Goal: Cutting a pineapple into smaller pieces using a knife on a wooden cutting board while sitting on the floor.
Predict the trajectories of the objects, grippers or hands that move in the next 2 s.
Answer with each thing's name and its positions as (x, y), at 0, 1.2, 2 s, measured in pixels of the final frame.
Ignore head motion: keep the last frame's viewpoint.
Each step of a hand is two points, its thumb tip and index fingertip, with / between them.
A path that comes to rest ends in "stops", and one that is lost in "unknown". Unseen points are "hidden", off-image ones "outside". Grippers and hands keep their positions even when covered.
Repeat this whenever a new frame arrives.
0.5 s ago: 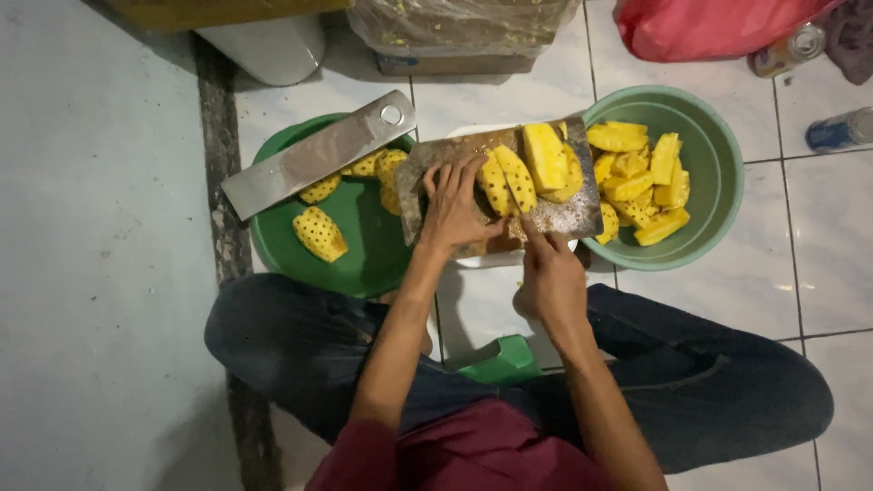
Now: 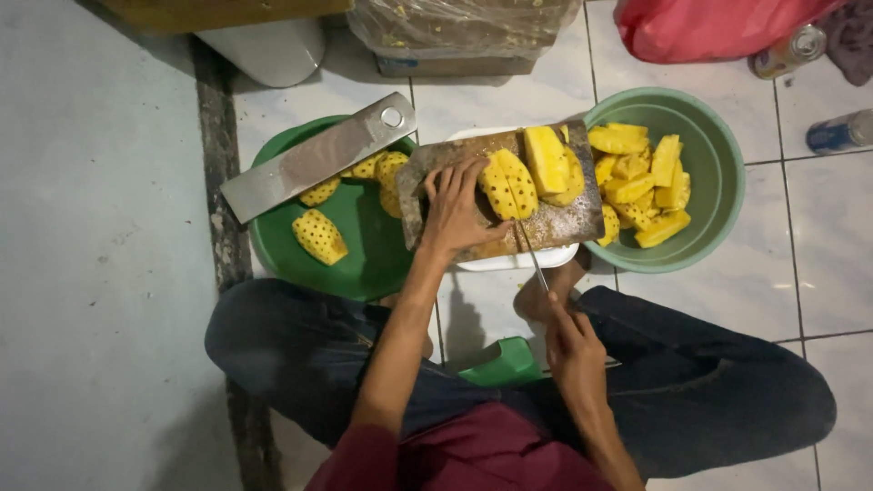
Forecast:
kitchen knife: (539, 273) (534, 261) (519, 216)
right hand: (551, 331)/(550, 297) (551, 321)/(544, 290) (529, 258)/(523, 224)

